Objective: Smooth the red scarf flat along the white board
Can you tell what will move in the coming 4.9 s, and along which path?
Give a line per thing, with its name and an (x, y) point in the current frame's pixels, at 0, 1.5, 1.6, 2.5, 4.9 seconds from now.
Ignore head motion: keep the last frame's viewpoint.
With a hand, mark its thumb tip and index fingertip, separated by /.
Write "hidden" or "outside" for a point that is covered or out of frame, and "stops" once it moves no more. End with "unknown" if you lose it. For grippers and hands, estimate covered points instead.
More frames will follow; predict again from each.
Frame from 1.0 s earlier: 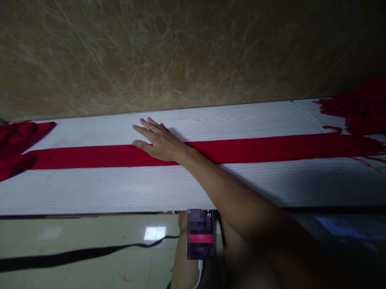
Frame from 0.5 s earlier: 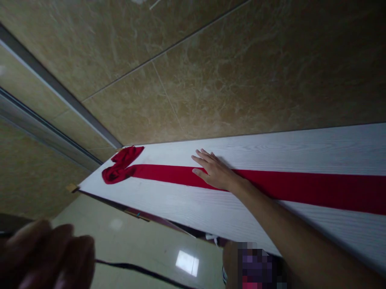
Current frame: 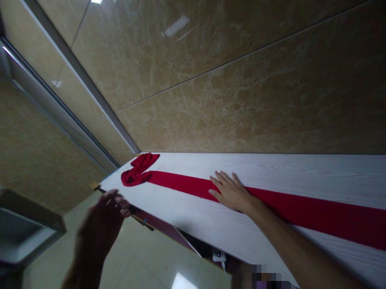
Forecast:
long red scarf: (241, 197) (232, 205) (230, 205) (242, 207) (256, 195)
left hand: (108, 195)/(123, 192) (185, 197)/(185, 187) (185, 198)/(185, 188) (213, 198)/(216, 194) unknown
right hand: (209, 191)/(210, 178) (249, 215)/(240, 196) (250, 216)/(241, 195) (312, 237)/(295, 203) outside

